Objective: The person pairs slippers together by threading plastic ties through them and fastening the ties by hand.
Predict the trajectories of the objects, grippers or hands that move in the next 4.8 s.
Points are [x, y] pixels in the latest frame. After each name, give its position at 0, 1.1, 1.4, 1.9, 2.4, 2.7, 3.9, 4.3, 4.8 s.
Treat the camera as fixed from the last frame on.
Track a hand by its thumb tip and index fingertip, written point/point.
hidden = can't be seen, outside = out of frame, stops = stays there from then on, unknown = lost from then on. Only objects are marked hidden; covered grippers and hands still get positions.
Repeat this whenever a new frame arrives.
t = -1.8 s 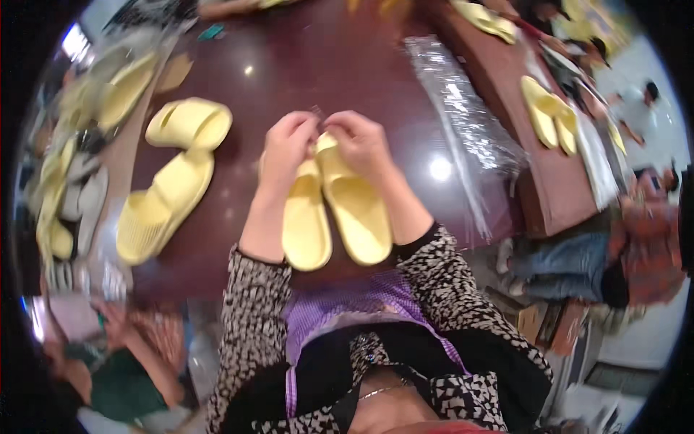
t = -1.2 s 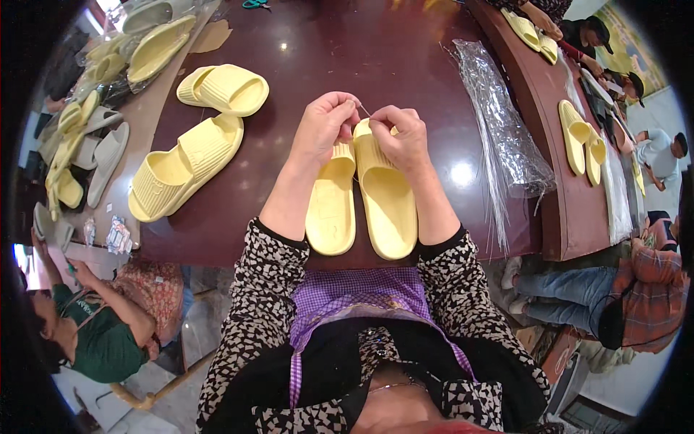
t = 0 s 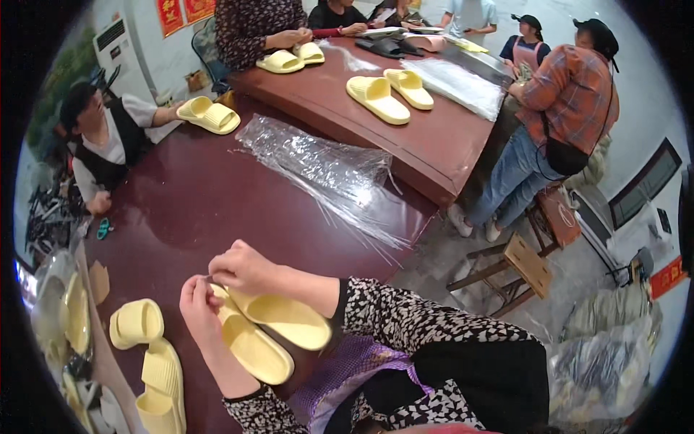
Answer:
yellow slipper: [249, 341] [249, 341] [249, 341] [249, 341] [249, 341] [249, 341] [331, 178] [379, 106] [387, 97]
yellow slipper: [282, 317] [282, 317] [282, 317] [282, 317] [282, 317] [274, 298] [341, 122] [407, 88] [416, 83]
left hand: [201, 277]/[204, 276] [209, 276]/[212, 278] [207, 275]/[210, 275] [205, 275]/[206, 275] [188, 276]/[189, 274] [186, 277]/[189, 275] [177, 314]/[178, 305] outside/[76, 194] unknown
right hand: [219, 276]/[220, 275] [217, 275]/[225, 277] [218, 274]/[225, 276] [219, 276]/[223, 277] [244, 300]/[242, 296] [262, 318]/[261, 308] [339, 136]/[338, 135] [418, 121]/[421, 113] [439, 146]/[438, 141]

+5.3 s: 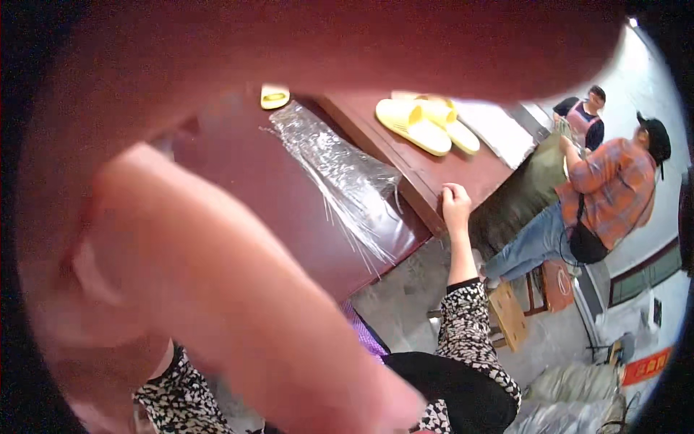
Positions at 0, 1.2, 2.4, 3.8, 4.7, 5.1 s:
yellow slipper: [133, 345] [133, 345] [143, 331] [234, 297] [224, 298] [224, 298]
yellow slipper: [146, 311] [146, 311] [164, 296] [287, 262] [263, 272] [263, 272]
right hand: [449, 189]/[448, 187] [459, 185]/[459, 181] [476, 196]/[474, 193] [324, 256]/[320, 243] [302, 220]/[304, 208] [392, 242]/[393, 239]

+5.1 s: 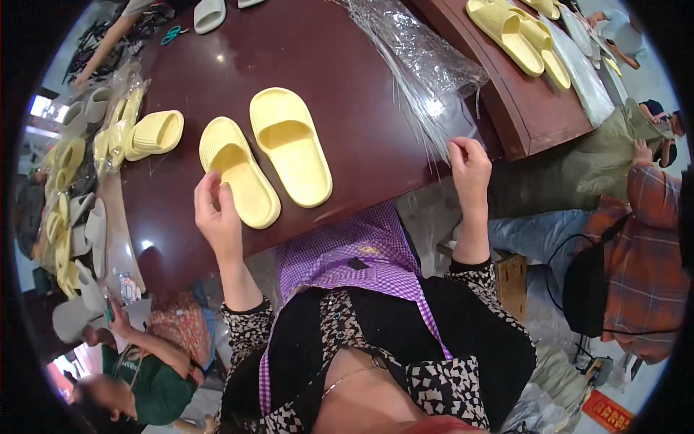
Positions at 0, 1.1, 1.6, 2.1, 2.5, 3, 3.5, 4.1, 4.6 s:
bundle of white plastic ties: [418, 98] [385, 98] [383, 98] [362, 93] [373, 78] [379, 78] [409, 67] [407, 84] [407, 84]
thin plastic tie: hidden hidden hidden [377, 130] [359, 132] [239, 146] [161, 192] [298, 142] [357, 148]
left hand: [224, 185]/[218, 172] [372, 121]/[376, 111] [363, 116]/[364, 112] [369, 123]/[374, 121] [354, 137]/[358, 136] [197, 166]/[195, 162] [143, 204]/[147, 210] [287, 161]/[292, 157] [305, 202]/[300, 194]
right hand: [451, 143]/[452, 141] [389, 126]/[394, 125] [388, 114]/[393, 109] [376, 97]/[385, 92] [389, 85]/[393, 84] [405, 76]/[409, 77] [416, 74]/[421, 76] [324, 140]/[316, 130] [430, 89]/[415, 93]

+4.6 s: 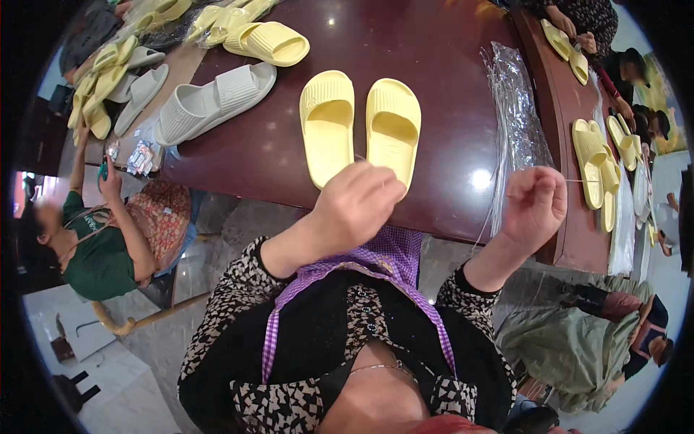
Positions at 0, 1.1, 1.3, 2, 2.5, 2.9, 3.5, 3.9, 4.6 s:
yellow slipper: [327, 128] [327, 128] [327, 128] [327, 128] [333, 134] [340, 136] [343, 150] stops
thin plastic tie: [466, 180] [396, 108] [408, 99] [414, 80] [397, 78] [363, 72] [365, 77] [382, 85] [390, 79]
left hand: [391, 193]/[395, 184] [370, 146]/[370, 145] [375, 144]/[375, 143] [383, 149]/[382, 145] [356, 130]/[352, 127] [359, 140]/[356, 137] [347, 132]/[352, 124] [375, 89]/[380, 82] [381, 81]/[382, 82]
right hand: [539, 175]/[529, 171] [429, 113]/[431, 114] [420, 89]/[427, 99] [416, 86]/[419, 87] [400, 83]/[400, 81] [377, 77]/[372, 69] [379, 85]/[376, 81] [386, 91]/[387, 87] [397, 91]/[396, 87]

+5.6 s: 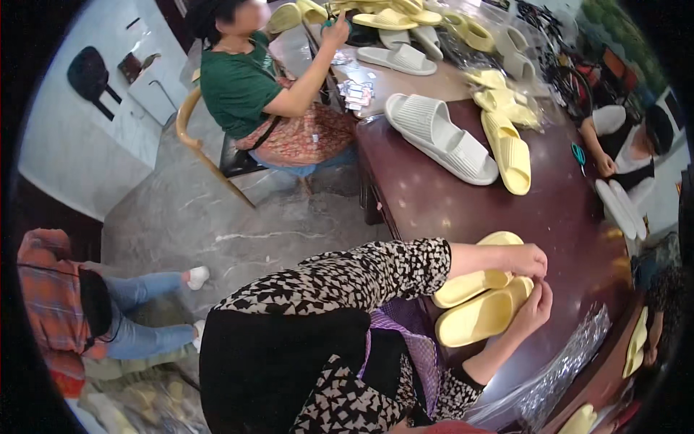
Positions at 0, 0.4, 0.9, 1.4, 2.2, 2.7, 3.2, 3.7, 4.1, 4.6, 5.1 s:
yellow slipper: [483, 314] [483, 314] [483, 314] [483, 314] [483, 314] [487, 312] [478, 304] [476, 302] [478, 302] [476, 297] [488, 301]
thin plastic tie: [539, 278] [538, 281] [535, 272] [537, 270] [536, 272] [531, 269] [524, 257] [525, 254] [532, 253] [543, 265] [536, 253]
left hand: [542, 274]/[541, 277] [542, 277]/[540, 276] [536, 266]/[537, 269] [538, 267]/[538, 267] [535, 265]/[534, 270] [535, 261]/[535, 264] [525, 247]/[520, 248] [522, 245]/[519, 245] [527, 228]/[531, 230] [508, 195]/[509, 193] [507, 193]/[506, 193]
right hand: [539, 284]/[540, 278] [538, 285]/[539, 280] [535, 280]/[534, 277] [535, 280]/[535, 277] [534, 281]/[533, 279] [533, 277]/[535, 272] [524, 268]/[521, 270] [522, 264]/[519, 268] [533, 268]/[529, 268] [543, 273]/[542, 271] [481, 275]/[483, 280]

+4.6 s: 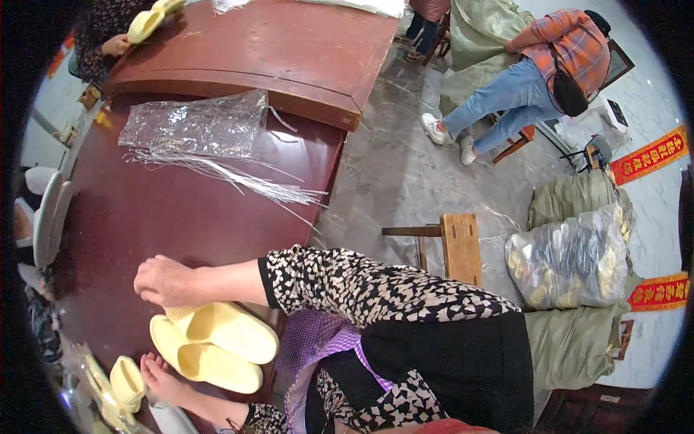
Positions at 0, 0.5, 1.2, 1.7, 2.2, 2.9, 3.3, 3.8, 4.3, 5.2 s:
yellow slipper: [206, 358] [204, 355] [205, 350] [249, 293] [248, 29] hidden hidden hidden hidden hidden
yellow slipper: [222, 328] [213, 311] [182, 290] [225, 222] outside hidden hidden hidden hidden hidden
thin plastic tie: [141, 302] [142, 318] [139, 349] [161, 291] hidden hidden hidden hidden hidden hidden
grey slipper: outside outside outside outside outside outside outside [190, 389] [197, 355] [180, 358]
grey slipper: [169, 418] [169, 418] [169, 418] [169, 418] [169, 418] [169, 418] [166, 406] [182, 340] [214, 300] [203, 303]
left hand: [145, 358]/[142, 353] [145, 355]/[145, 348] [141, 351]/[142, 342] [143, 350]/[143, 343] [148, 349]/[151, 343] outside outside [184, 418]/[171, 417] [192, 389]/[167, 390] [154, 384]/[125, 361]
right hand: [144, 295]/[145, 294] [206, 344]/[206, 333] [179, 320]/[176, 310] [222, 248]/[219, 243] [273, 0]/outside [257, 255]/[246, 248] [256, 276]/[245, 270] [239, 315]/[221, 289] [227, 294]/[219, 284] [128, 249]/[131, 234]

